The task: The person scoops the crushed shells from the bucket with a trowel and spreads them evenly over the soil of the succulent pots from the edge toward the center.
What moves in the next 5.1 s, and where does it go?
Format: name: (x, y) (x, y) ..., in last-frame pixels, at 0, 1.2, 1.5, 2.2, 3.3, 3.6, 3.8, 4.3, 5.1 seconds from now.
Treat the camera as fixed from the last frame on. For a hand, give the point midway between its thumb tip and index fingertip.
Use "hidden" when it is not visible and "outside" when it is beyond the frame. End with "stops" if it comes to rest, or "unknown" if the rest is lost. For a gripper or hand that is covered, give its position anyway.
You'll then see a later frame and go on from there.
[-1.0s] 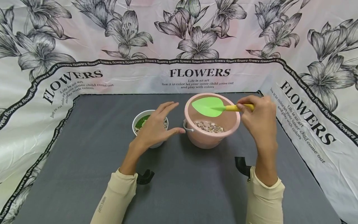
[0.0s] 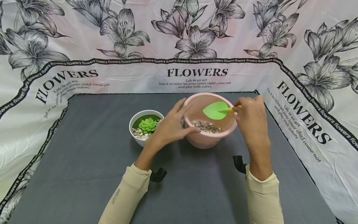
green trowel with yellow handle: (225, 110) (218, 119) (211, 119) (207, 120) (223, 113) (225, 112) (224, 112) (222, 110) (206, 106)
left hand: (198, 115) (198, 120) (198, 120) (198, 120) (198, 119) (197, 120) (197, 120) (190, 115) (165, 113)
right hand: (236, 107) (227, 121) (221, 120) (219, 114) (243, 110) (246, 110) (244, 109) (245, 107) (227, 102)

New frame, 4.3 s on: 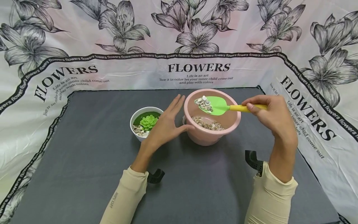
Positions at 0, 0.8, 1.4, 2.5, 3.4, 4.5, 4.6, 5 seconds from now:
green trowel with yellow handle: (225, 107) (208, 103) (197, 104) (170, 110) (152, 115) (155, 110) (155, 110) (175, 107)
left hand: (192, 112) (166, 110) (149, 113) (140, 124) (145, 127) (142, 131) (142, 130) (147, 118)
right hand: (248, 104) (230, 99) (217, 99) (187, 103) (170, 114) (168, 110) (170, 108) (196, 102)

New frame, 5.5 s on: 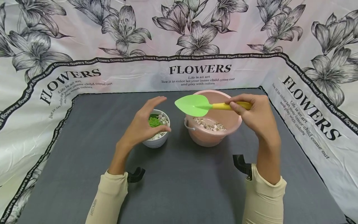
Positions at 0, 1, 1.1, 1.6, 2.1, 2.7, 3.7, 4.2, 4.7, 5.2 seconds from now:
green trowel with yellow handle: (208, 106) (226, 109) (224, 110) (220, 114) (211, 118) (214, 119) (228, 111) (223, 110) (217, 111) (208, 110)
left hand: (171, 115) (199, 113) (200, 115) (200, 118) (201, 118) (200, 118) (198, 116) (193, 113) (186, 113) (177, 114)
right hand: (230, 103) (242, 104) (238, 105) (231, 112) (220, 114) (229, 110) (252, 105) (248, 103) (243, 104) (232, 103)

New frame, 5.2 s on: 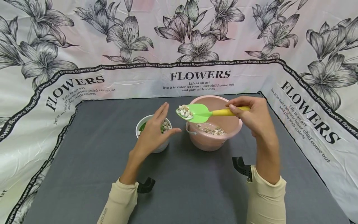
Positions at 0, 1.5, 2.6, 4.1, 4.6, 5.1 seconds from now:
green trowel with yellow handle: (208, 113) (172, 116) (158, 119) (182, 97) (205, 99) (218, 105)
left hand: (177, 117) (147, 124) (150, 134) (149, 128) (164, 113) (183, 114)
right hand: (231, 106) (189, 107) (169, 116) (200, 94) (224, 96) (234, 102)

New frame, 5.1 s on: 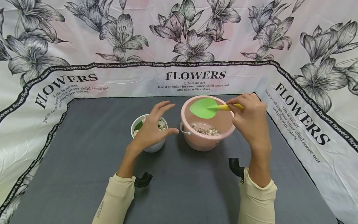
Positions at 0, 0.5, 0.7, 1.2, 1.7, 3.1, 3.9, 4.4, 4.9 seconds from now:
green trowel with yellow handle: (215, 108) (215, 117) (215, 118) (214, 121) (206, 123) (222, 115) (221, 112) (210, 113) (195, 114)
left hand: (179, 117) (192, 119) (192, 120) (193, 120) (193, 120) (191, 119) (186, 116) (177, 115) (162, 118)
right hand: (230, 105) (223, 114) (221, 115) (223, 123) (215, 120) (243, 112) (242, 110) (233, 108) (216, 109)

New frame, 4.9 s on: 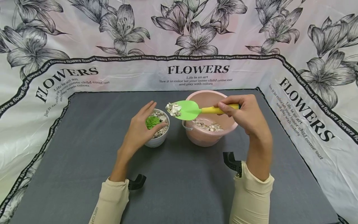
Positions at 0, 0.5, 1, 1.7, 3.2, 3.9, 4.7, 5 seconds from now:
green trowel with yellow handle: (198, 111) (184, 113) (174, 113) (161, 117) (192, 95) (215, 98) (218, 113) (216, 114)
left hand: (164, 114) (152, 117) (144, 121) (148, 127) (148, 128) (156, 120) (192, 114) (196, 115)
right hand: (220, 105) (204, 107) (191, 107) (173, 111) (207, 96) (231, 100) (225, 113) (223, 114)

